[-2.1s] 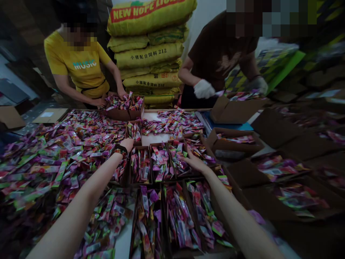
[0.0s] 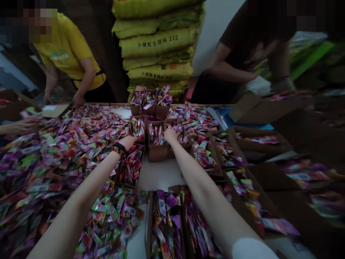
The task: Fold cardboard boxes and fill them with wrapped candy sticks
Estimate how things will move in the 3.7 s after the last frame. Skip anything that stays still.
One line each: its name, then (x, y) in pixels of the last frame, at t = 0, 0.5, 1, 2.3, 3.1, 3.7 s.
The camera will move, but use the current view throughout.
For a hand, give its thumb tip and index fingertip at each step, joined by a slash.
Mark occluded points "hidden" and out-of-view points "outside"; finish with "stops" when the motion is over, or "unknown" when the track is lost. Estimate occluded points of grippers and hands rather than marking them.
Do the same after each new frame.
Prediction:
open box of candy sticks: (204, 157) (200, 157) (194, 138) (199, 132) stops
open box of candy sticks: (227, 150) (225, 152) (214, 129) (221, 130) stops
open box of candy sticks: (128, 165) (130, 167) (129, 164) (131, 164) (131, 164) (142, 166)
open box of candy sticks: (166, 224) (166, 224) (166, 224) (166, 224) (166, 168) (166, 170)
open box of candy sticks: (198, 227) (198, 227) (198, 227) (198, 227) (185, 167) (188, 169)
open box of candy sticks: (229, 209) (229, 209) (229, 209) (229, 209) (208, 163) (210, 167)
open box of candy sticks: (251, 198) (251, 198) (251, 198) (230, 162) (238, 165) (238, 165)
left hand: (134, 142)/(137, 141) (138, 142)/(143, 143) (137, 142)/(142, 142) (163, 184)/(163, 172) (161, 186)/(156, 168) (147, 189)/(152, 188)
right hand: (165, 132)/(166, 132) (213, 161)/(218, 156) (205, 134)/(206, 132) (225, 174)/(230, 163) (196, 170)/(198, 162) outside/(238, 251)

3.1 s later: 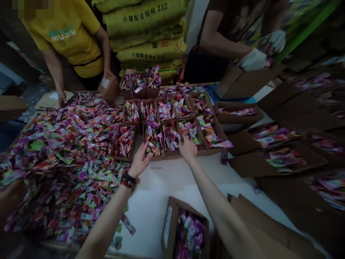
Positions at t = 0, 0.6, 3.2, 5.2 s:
flat cardboard box with white label: (264, 234) (264, 234) outside outside
open box of candy sticks: (124, 142) (135, 142) (135, 145) (135, 145)
open box of purple candy sticks: (187, 234) (186, 238) (231, 172) (231, 172)
open box of candy sticks: (330, 189) (330, 189) (330, 189) outside
left hand: (149, 154)/(145, 141) (140, 159)/(144, 159) outside/(238, 234) outside
right hand: (180, 141)/(182, 135) (201, 204)/(206, 192) outside outside

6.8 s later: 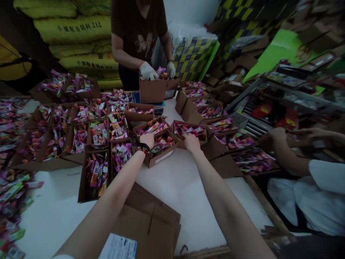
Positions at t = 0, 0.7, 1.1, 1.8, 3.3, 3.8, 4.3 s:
open box of candy sticks: (190, 134) (193, 183) (214, 180) (221, 180) (228, 187) (241, 199) (235, 183)
open box of candy sticks: (161, 146) (166, 153) (204, 158) (203, 157) (208, 163) (206, 165) (206, 165)
open box of candy sticks: (152, 129) (160, 134) (192, 141) (195, 138) (195, 138) (201, 141) (206, 144)
open box of candy sticks: (140, 113) (140, 113) (140, 113) (145, 119) hidden hidden (190, 129)
left hand: (152, 138)/(153, 135) (160, 143)/(162, 141) (197, 147)/(197, 148) (143, 119)/(145, 121) unknown
right hand: (185, 138)/(182, 135) (202, 198)/(196, 198) (222, 195)/(211, 190) (190, 167)/(191, 158) (189, 166)/(195, 155) (215, 208)/(220, 193) (210, 189)/(211, 174)

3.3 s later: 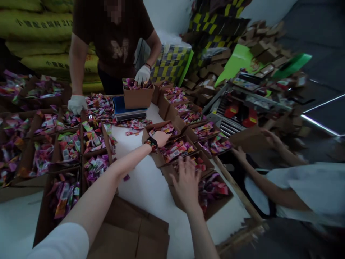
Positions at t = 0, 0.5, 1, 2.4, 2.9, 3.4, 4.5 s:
flat cardboard box with white label: (135, 234) (135, 234) (135, 234) outside hidden hidden outside
open box of candy sticks: (210, 193) (223, 204) (216, 190) outside outside hidden hidden
open box of candy sticks: (177, 151) (181, 152) (185, 152) (130, 191) (130, 191) hidden hidden
open box of candy sticks: hidden hidden (171, 135) (119, 169) (119, 169) hidden hidden
right hand: (173, 174)/(178, 161) (201, 215)/(204, 198) (194, 196)/(194, 179) outside/(112, 249) outside outside unknown

